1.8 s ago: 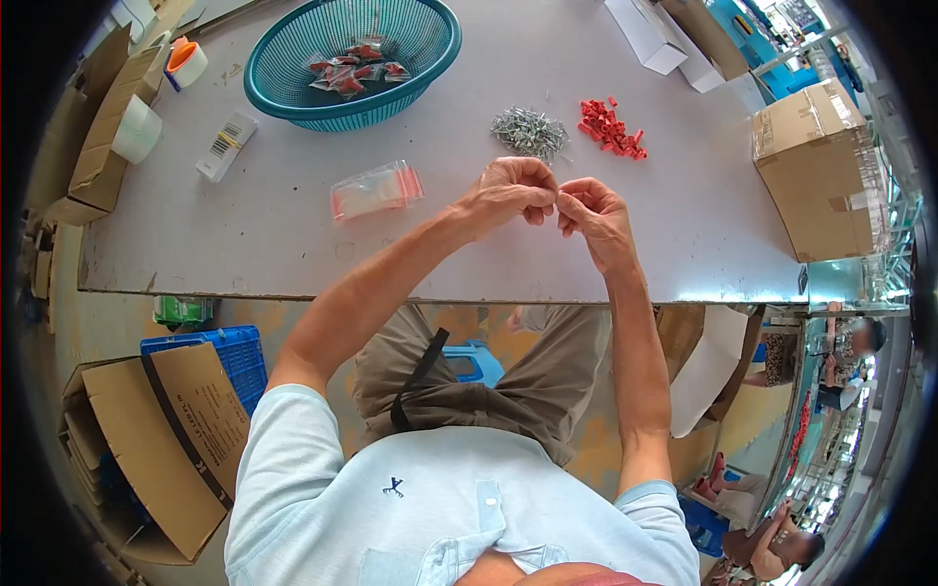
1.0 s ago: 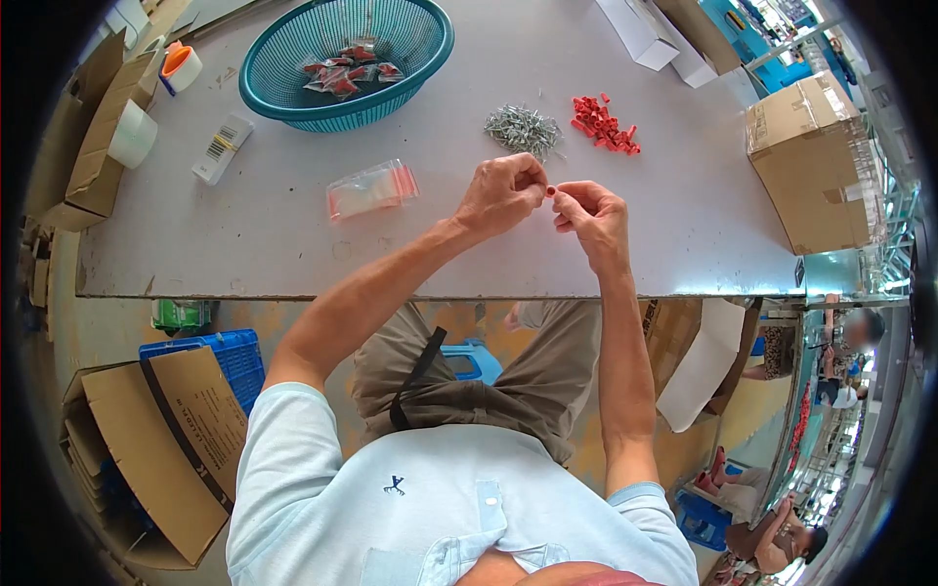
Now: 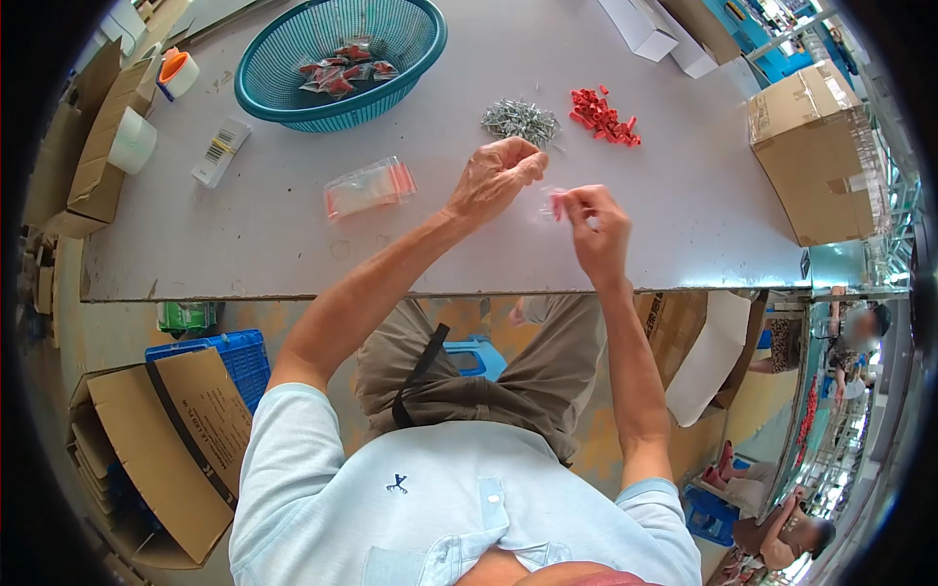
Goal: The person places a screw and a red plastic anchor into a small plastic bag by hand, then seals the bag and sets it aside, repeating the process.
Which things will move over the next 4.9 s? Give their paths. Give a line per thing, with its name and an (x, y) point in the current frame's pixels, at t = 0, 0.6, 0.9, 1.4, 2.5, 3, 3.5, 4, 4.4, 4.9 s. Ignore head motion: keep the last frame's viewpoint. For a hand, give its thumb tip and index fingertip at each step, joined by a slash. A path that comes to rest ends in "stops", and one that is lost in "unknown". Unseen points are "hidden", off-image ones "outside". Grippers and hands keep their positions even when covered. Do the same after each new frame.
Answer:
small clear zip bag: (553, 205) (553, 209) (553, 214) (548, 220) (558, 165) hidden hidden hidden hidden hidden
red plastic anchor: (557, 208) (552, 212) (552, 217) (548, 222) (558, 163) hidden hidden hidden hidden hidden
small clear zip bag: hidden hidden hidden hidden hidden hidden hidden hidden (410, 184) (441, 190)
left hand: (545, 163)/(543, 168) (550, 194)/(550, 193) (552, 198)/(553, 193) (551, 204)/(551, 200) (542, 182)/(533, 187) (445, 256)/(444, 253) (379, 215)/(389, 191) (382, 216)/(398, 190) (387, 215)/(395, 196) (384, 215)/(388, 195)
right hand: (564, 196)/(566, 198) (569, 195)/(566, 195) (567, 200)/(565, 200) (563, 204)/(561, 202) (575, 156)/(570, 157) (440, 163)/(434, 154) (414, 181)/(409, 167) (410, 176)/(412, 169) (426, 183)/(423, 166) (470, 190)/(461, 175)

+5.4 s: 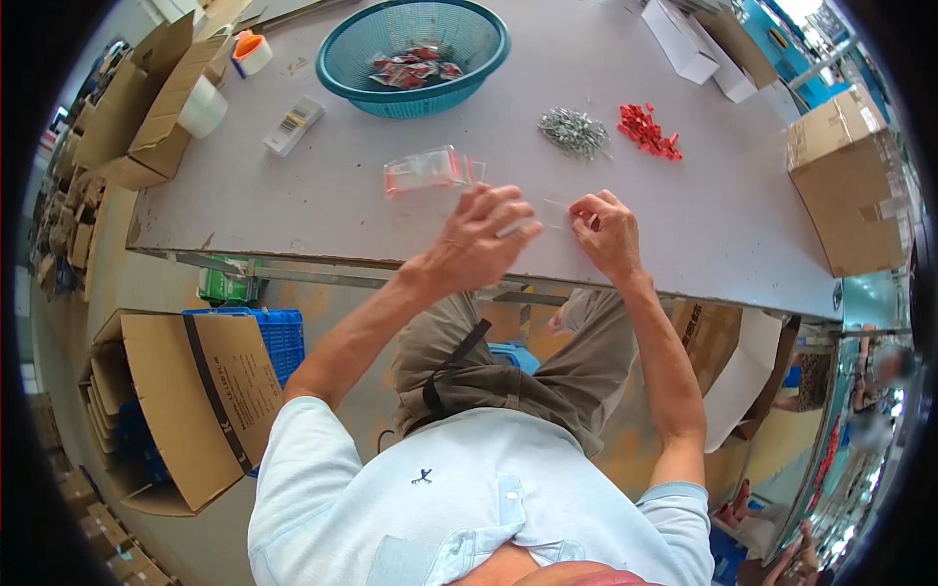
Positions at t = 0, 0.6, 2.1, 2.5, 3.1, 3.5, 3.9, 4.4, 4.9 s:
small clear zip bag: (558, 215) (584, 316) (614, 211) (623, 206) (626, 195) (614, 190) (617, 195) stops
left hand: (517, 240)/(536, 225) (546, 251)/(557, 240) (614, 198)/(612, 197) (613, 203)/(610, 201) (610, 198)/(602, 199) (609, 196)/(602, 196) (612, 209)/(608, 205) stops
right hand: (580, 221)/(577, 213) (585, 289)/(591, 286) (622, 202)/(621, 198) (635, 207)/(630, 210) (632, 193)/(635, 188) (616, 192)/(611, 193) (625, 205)/(618, 202) (626, 201)/(619, 199) (625, 206)/(620, 207)

